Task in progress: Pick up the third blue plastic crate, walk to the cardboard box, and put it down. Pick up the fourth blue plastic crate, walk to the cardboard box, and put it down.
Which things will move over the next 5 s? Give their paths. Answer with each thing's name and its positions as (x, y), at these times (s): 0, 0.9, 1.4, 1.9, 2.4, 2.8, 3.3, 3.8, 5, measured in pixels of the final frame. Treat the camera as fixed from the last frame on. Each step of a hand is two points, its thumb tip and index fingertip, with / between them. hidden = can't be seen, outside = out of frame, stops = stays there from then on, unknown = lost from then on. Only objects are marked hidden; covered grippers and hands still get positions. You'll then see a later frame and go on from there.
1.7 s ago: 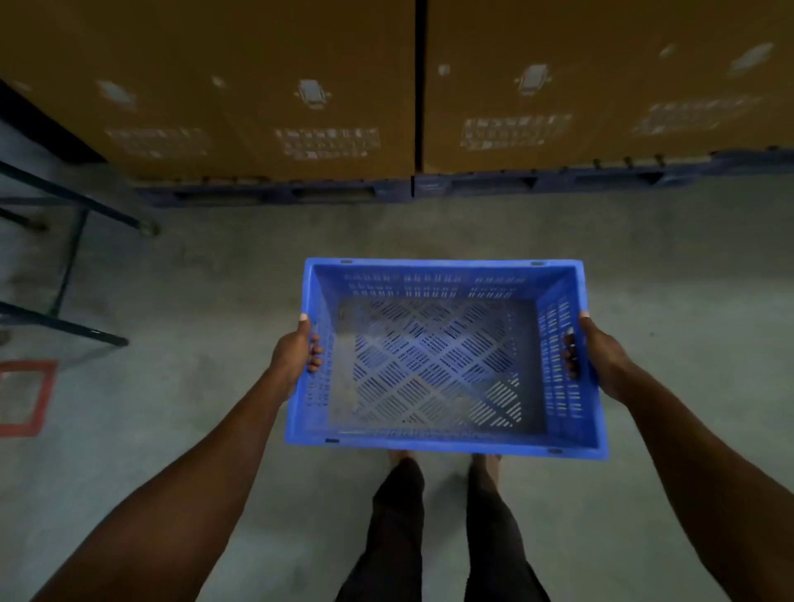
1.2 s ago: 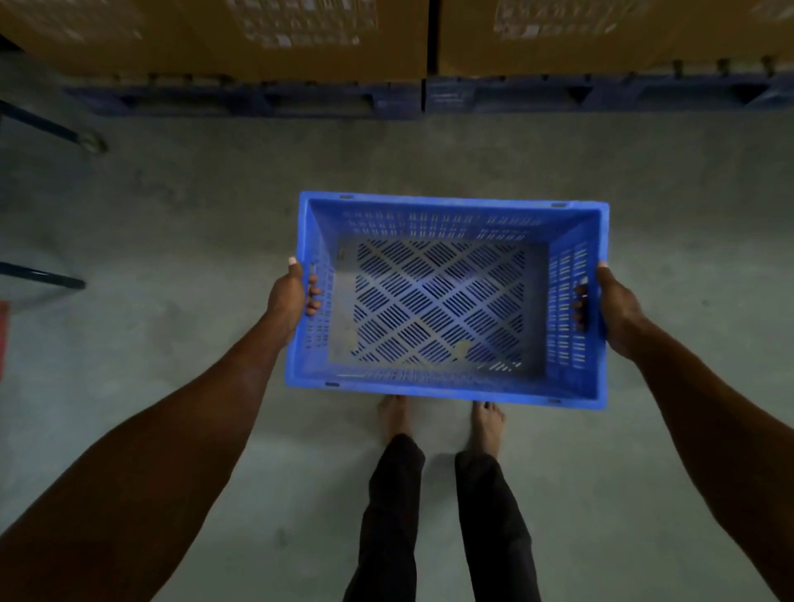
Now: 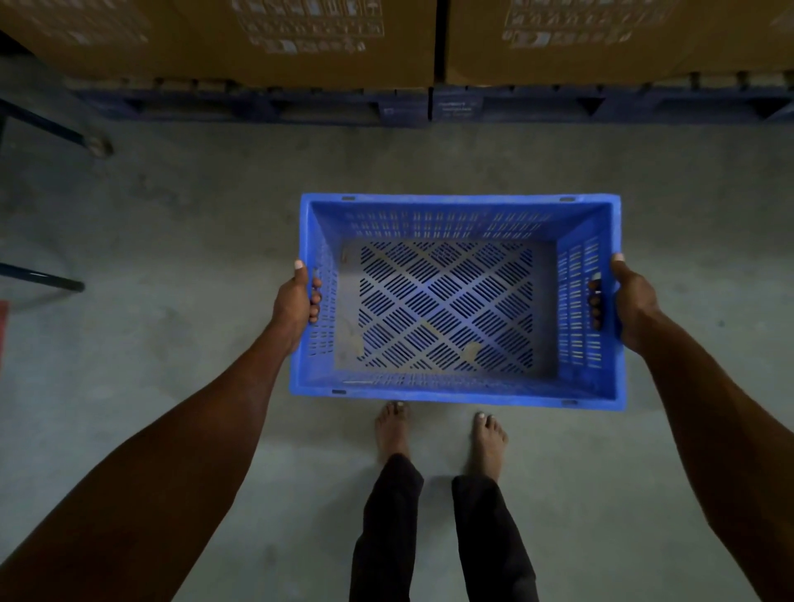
blue crate with lattice bottom: (457, 302) (461, 302) (472, 313) stops
left hand: (299, 260)/(320, 290) (306, 261)/(325, 292) (357, 269)/(324, 228) (262, 577)/(147, 358) unknown
right hand: (613, 254)/(595, 289) (620, 256)/(601, 294) (623, 275)/(656, 248) outside unknown

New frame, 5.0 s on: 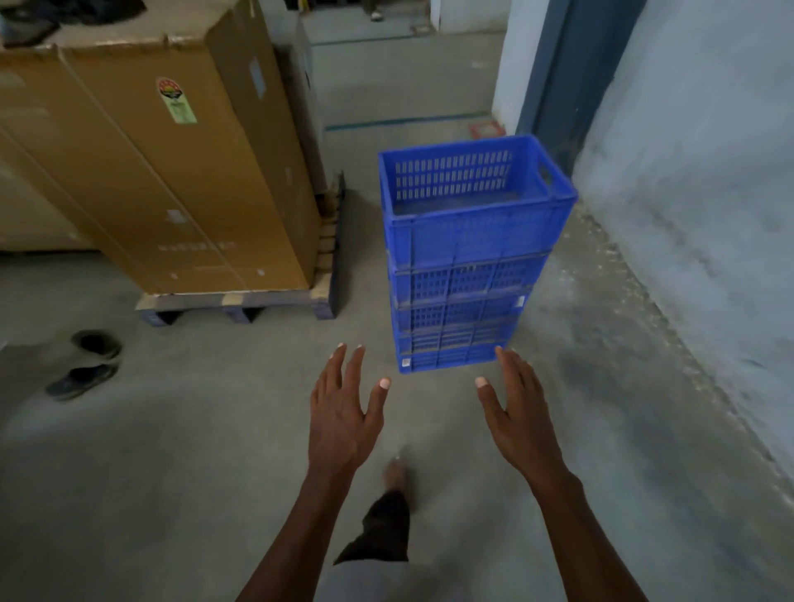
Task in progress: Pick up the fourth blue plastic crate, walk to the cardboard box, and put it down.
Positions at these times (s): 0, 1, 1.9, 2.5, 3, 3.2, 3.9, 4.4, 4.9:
blue crate with plain solid bottom: (474, 202) (474, 202) (471, 200) (498, 194) (605, 271) (656, 359) outside hidden hidden
left hand: (381, 379)/(360, 347) (403, 172)/(383, 182) (385, 165)/(395, 178) (421, 129)/(422, 143) (576, 151)/(561, 167) (670, 203)/(644, 217) outside unknown
right hand: (483, 380)/(500, 350) (541, 159)/(559, 154) (545, 145)/(543, 163) (603, 156)/(592, 175) (765, 314)/(721, 323) outside/(778, 482) unknown

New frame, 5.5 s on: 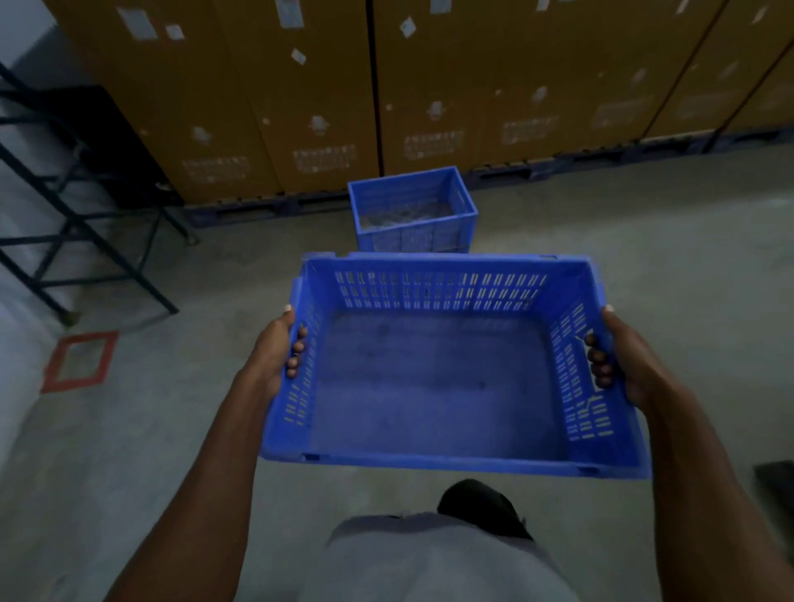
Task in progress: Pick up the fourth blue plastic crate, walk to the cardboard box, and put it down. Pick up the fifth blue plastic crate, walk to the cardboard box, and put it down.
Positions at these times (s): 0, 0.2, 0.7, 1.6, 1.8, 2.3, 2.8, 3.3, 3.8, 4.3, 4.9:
blue crate with plain solid bottom: (449, 367) (446, 289) (441, 189) (414, 156) (414, 157) (413, 163) (413, 165) (412, 160) (418, 160) (418, 160) hidden
left hand: (291, 305)/(304, 333) (312, 246)/(325, 270) (333, 177)/(344, 195) (342, 145)/(352, 155) (344, 149)/(354, 160) (342, 155)/(352, 166) (342, 157)/(353, 167) (348, 153)/(339, 164) (365, 119)/(347, 121) (341, 203)/(318, 218) (423, 598)/outside
right hand: (602, 306)/(594, 343) (570, 235)/(565, 265) (520, 140)/(520, 162) (470, 130)/(469, 144) (469, 131)/(466, 145) (468, 138)/(465, 150) (467, 138)/(464, 152) (463, 135)/(472, 148) (436, 108)/(442, 110) (366, 151)/(357, 154) (343, 461)/(297, 467)

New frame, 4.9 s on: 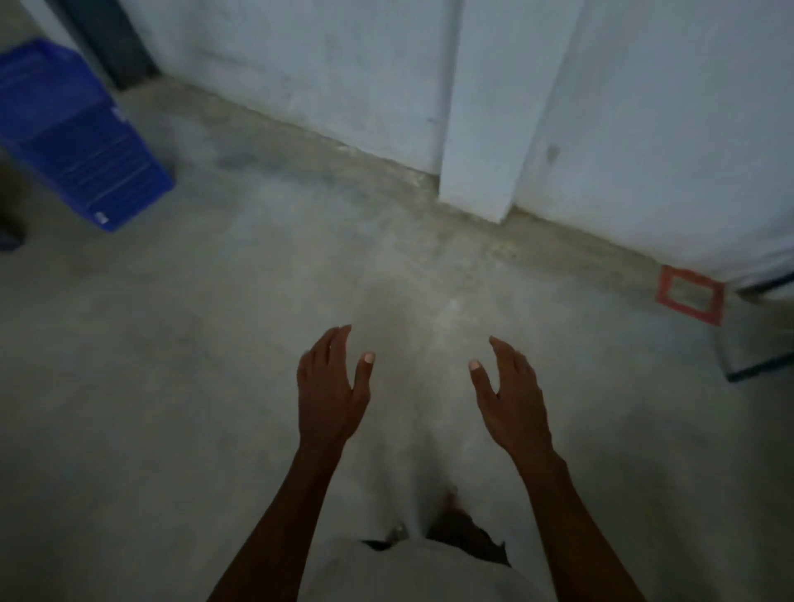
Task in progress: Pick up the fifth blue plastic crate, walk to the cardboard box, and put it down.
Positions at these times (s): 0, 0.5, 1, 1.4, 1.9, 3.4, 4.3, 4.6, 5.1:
blue crate with green marks: (43, 97) (43, 97) (43, 97) (43, 97) (43, 97) (43, 97) (46, 94) (38, 79) (27, 43)
left hand: (364, 354)/(346, 328) (160, 242)/(123, 233) (72, 152)/(41, 145) (8, 82)/outside outside outside outside outside outside
right hand: (476, 364)/(494, 338) (244, 213)/(257, 189) (136, 128)/(142, 112) (76, 73)/(86, 64) (21, 22)/(31, 19) (47, 47)/(62, 42) (50, 33)/(56, 49) (42, 16)/(48, 24) outside

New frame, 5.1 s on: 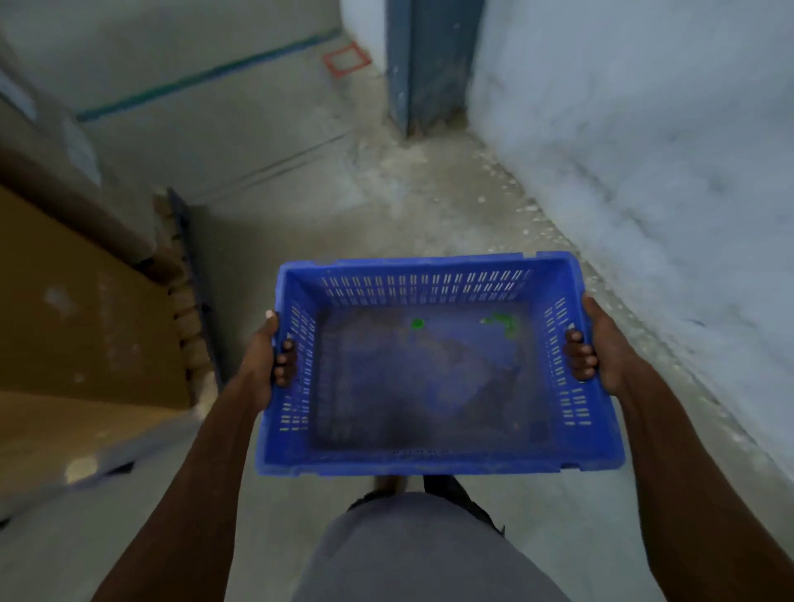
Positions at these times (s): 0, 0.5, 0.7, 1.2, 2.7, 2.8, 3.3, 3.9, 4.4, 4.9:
blue crate with green marks: (434, 369) (602, 547) outside outside hidden hidden hidden hidden hidden hidden
left hand: (273, 310)/(284, 348) (523, 328)/(496, 370) (693, 475)/(647, 514) outside unknown
right hand: (585, 292)/(582, 339) outside outside unknown

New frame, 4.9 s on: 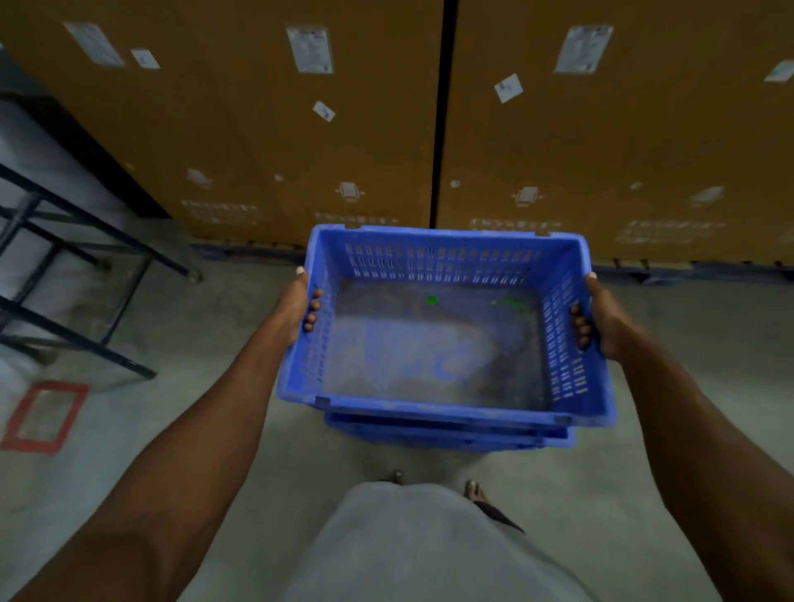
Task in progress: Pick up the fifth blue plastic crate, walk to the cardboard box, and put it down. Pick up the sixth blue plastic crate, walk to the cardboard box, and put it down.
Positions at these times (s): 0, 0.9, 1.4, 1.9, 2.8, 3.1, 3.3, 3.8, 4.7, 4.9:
blue crate with green marks: (447, 329) (456, 347) (463, 349) (463, 350) (466, 358) (466, 358) (466, 358) hidden hidden hidden
left hand: (301, 267)/(319, 296) (313, 281)/(328, 312) (320, 282)/(334, 313) (319, 283)/(333, 313) (294, 435)/(243, 414) outside outside unknown
right hand: (589, 271)/(581, 313) (594, 289)/(588, 330) (602, 289)/(594, 329) (599, 290)/(592, 328) (415, 367)/(428, 312) (269, 531)/(265, 451) outside unknown

